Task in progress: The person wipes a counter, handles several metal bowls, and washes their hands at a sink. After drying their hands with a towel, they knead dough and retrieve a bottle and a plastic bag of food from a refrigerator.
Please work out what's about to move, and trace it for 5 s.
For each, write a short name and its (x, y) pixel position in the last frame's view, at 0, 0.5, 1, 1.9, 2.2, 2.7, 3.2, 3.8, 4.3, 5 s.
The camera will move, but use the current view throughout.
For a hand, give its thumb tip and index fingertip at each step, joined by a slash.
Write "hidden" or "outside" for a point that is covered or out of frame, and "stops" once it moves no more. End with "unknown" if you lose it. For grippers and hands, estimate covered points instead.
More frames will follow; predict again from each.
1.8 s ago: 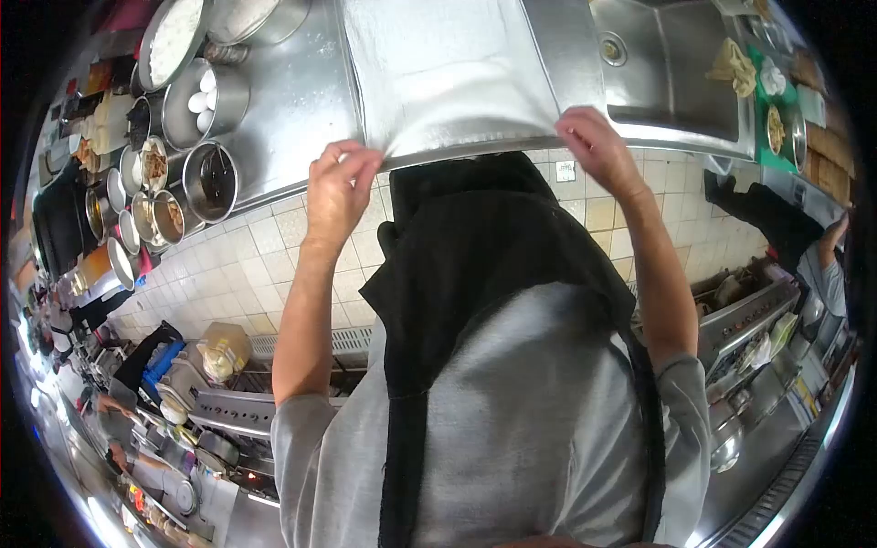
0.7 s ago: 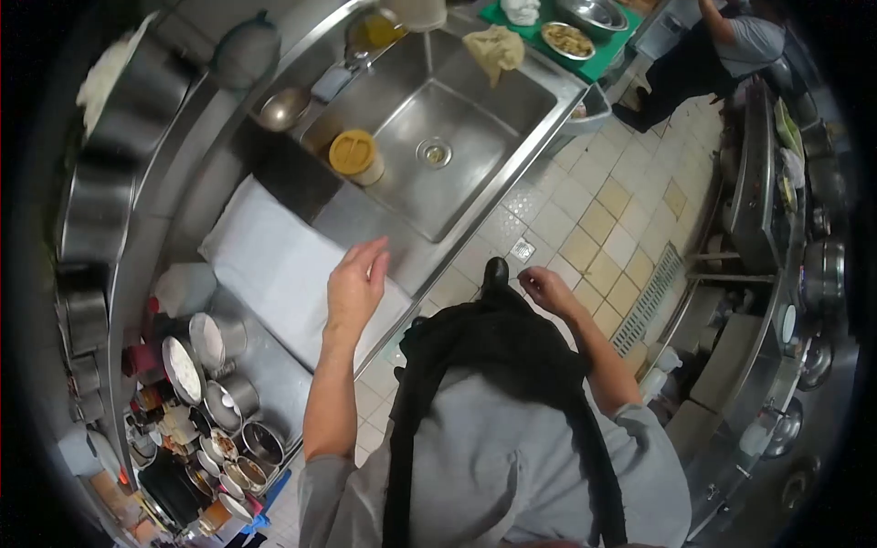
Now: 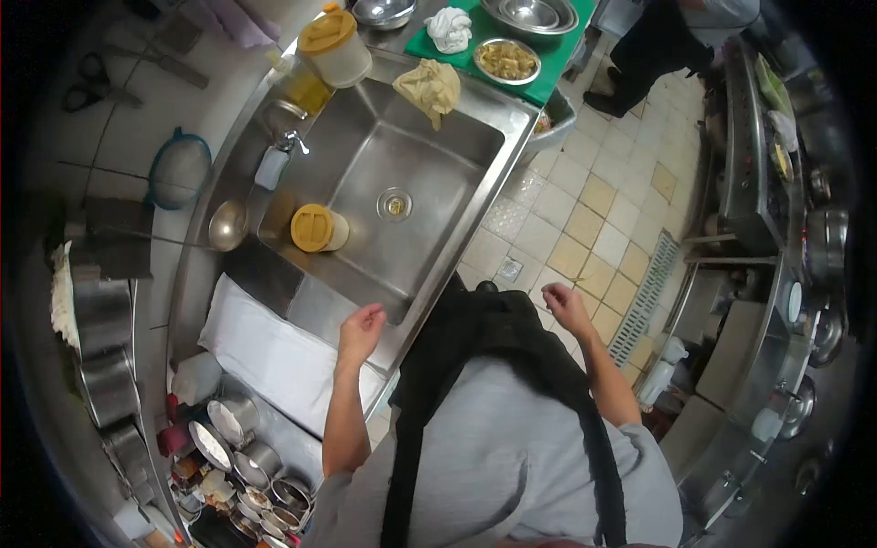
white towel: (448, 30) (448, 30) (446, 30) (426, 48) (405, 255) (396, 436) (420, 380) (373, 406) (403, 406) (405, 394)
left hand: (382, 315)/(378, 307) (332, 294)/(332, 287) (337, 309)/(337, 307) (382, 227)/(365, 219) (371, 323)/(366, 311) (350, 503)/(352, 489) (390, 457)/(371, 452) (356, 468)/(330, 454) (384, 474)/(364, 470) (383, 458)/(377, 458)
right hand: (547, 293)/(546, 291) (514, 159)/(510, 146) (461, 41)/(435, 19) (426, 20)/(406, 5) (411, 271)/(372, 253) (408, 384)/(397, 386) (354, 425)/(348, 427) (374, 414)/(354, 409) (400, 429)/(389, 429) (405, 421)/(395, 419)

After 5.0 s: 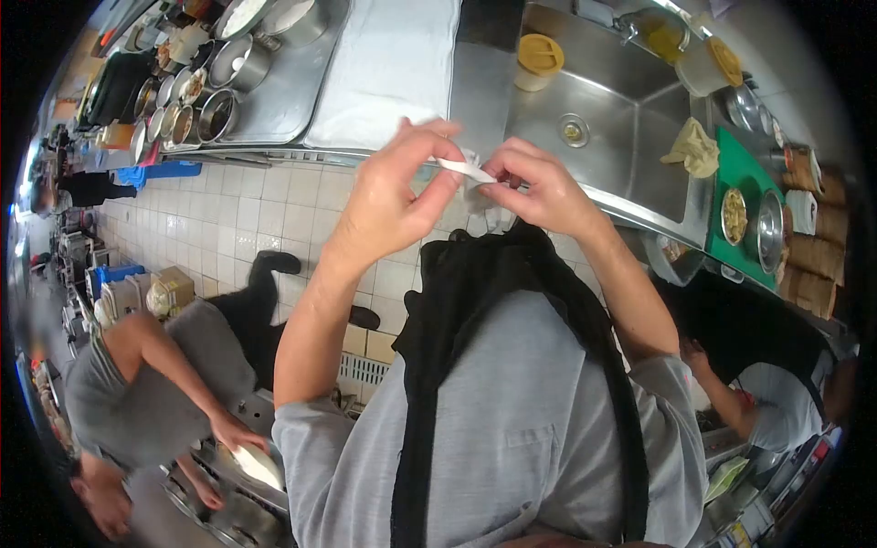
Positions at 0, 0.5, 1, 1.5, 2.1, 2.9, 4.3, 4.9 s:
white towel: (476, 185) (487, 181) (466, 151) (407, 99) (409, 135) (451, 5) (457, 75) (456, 77)
left hand: (456, 173)/(455, 164) (495, 157)/(493, 145) (458, 89)/(453, 80) (333, 43)/(332, 38) (254, 117)/(251, 109) outside outside outside
right hand: (491, 191)/(489, 178) (519, 198)/(511, 181) (545, 163)/(543, 155) (505, 100)/(507, 94) (599, 110)/(599, 101) outside outside outside

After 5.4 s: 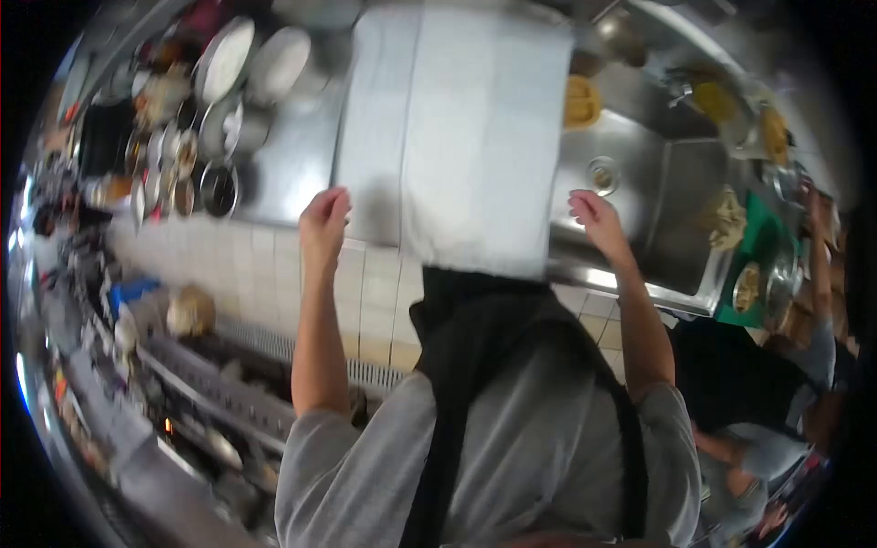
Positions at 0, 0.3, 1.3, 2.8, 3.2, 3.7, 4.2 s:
white towel: (482, 140) (480, 168) (473, 197) (476, 125) stops
left hand: (344, 202)/(344, 198) (400, 234)/(393, 232) (386, 243)/(392, 235) (478, 220)/(476, 201) (558, 66)/(563, 47) (558, 46)/(566, 30) (549, 75)/(551, 60)
right hand: (574, 209)/(570, 203) (547, 255)/(548, 250) (536, 277)/(538, 262) (615, 289)/(614, 283) (611, 269)/(615, 263) (597, 305)/(600, 299) (619, 323)/(621, 317)

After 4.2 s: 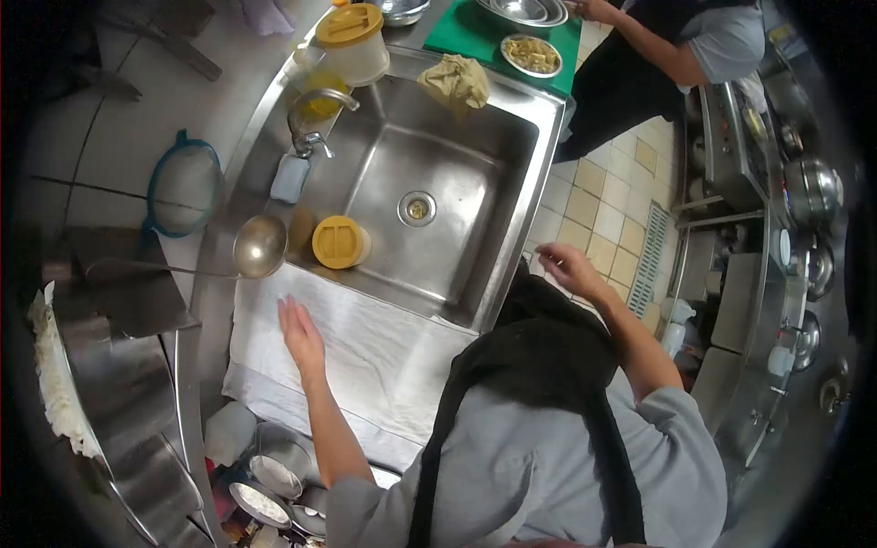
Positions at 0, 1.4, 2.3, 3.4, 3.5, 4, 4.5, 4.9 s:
large steel bowl: (523, 10) (520, 1) outside (389, 285) (372, 314) (281, 348) (263, 324) (267, 307)
small steel bowl: (526, 7) (521, 1) outside (388, 289) (369, 321) (282, 357) (257, 318) (276, 297)
left hand: (301, 309)/(288, 297) (460, 316)/(448, 318) (476, 238)/(458, 242) (414, 335)/(382, 355) (399, 362)/(374, 381) (298, 392)/(281, 397) (254, 358)/(224, 364) (265, 317)/(258, 322)
right hand: (543, 260)/(539, 252) (548, 15)/(546, 22) outside (429, 228)/(391, 207) (410, 266)/(374, 242) (421, 249)/(399, 238) (438, 250)/(425, 244) (451, 233)/(440, 227)

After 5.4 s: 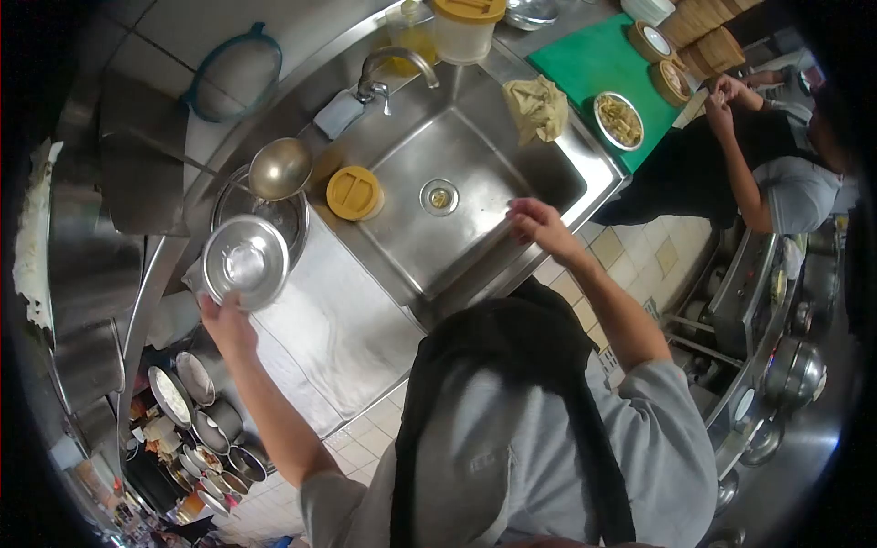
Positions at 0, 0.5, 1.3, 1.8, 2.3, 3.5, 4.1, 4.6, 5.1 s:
small steel bowl: (245, 262) (347, 292) (434, 356) (411, 353) (347, 389) (283, 405) (241, 338) stops
medium steel bowl: (530, 11) (530, 11) (531, 8) (581, 19) (489, 173) (194, 292) stops
left hand: (233, 291)/(218, 278) (339, 318)/(333, 334) (446, 383)/(428, 392) (420, 377)/(403, 380) (347, 416)/(337, 412) (292, 424)/(286, 419) (245, 359)/(244, 352) (251, 359)/(261, 353) (320, 370)/(317, 359)
right hand: (517, 218)/(510, 206) (563, 60)/(558, 63) (546, 25)/(541, 30) (602, 42)/(600, 45) (527, 176)/(518, 178) (206, 308)/(210, 307) (324, 317)/(322, 307) (577, 218)/(571, 214) (634, 155)/(627, 157)

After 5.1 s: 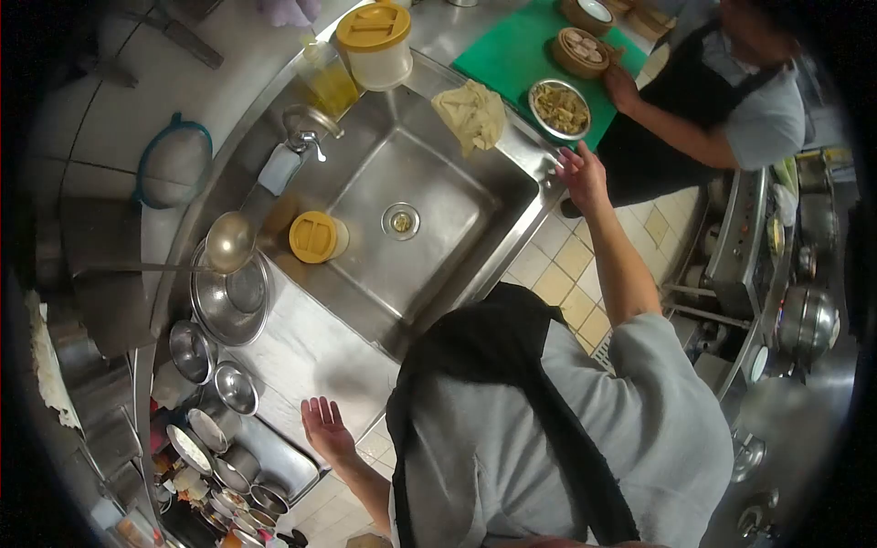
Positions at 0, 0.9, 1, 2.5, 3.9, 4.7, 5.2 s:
steel bowl of yellowish vegetables: (559, 108) (539, 118) (527, 132) (260, 463) (257, 454) stops
left hand: (305, 412)/(304, 401) (358, 410)/(361, 400) (360, 407)/(363, 397) (275, 479)/(266, 477) (363, 477)/(363, 476) (332, 453)/(339, 448) (351, 428)/(355, 420)
right hand: (580, 143)/(576, 145) (556, 151)/(557, 144) (546, 156)/(544, 147) (308, 407)/(301, 394) (329, 392)/(326, 392) (370, 317)/(364, 314) (378, 312)/(372, 309)

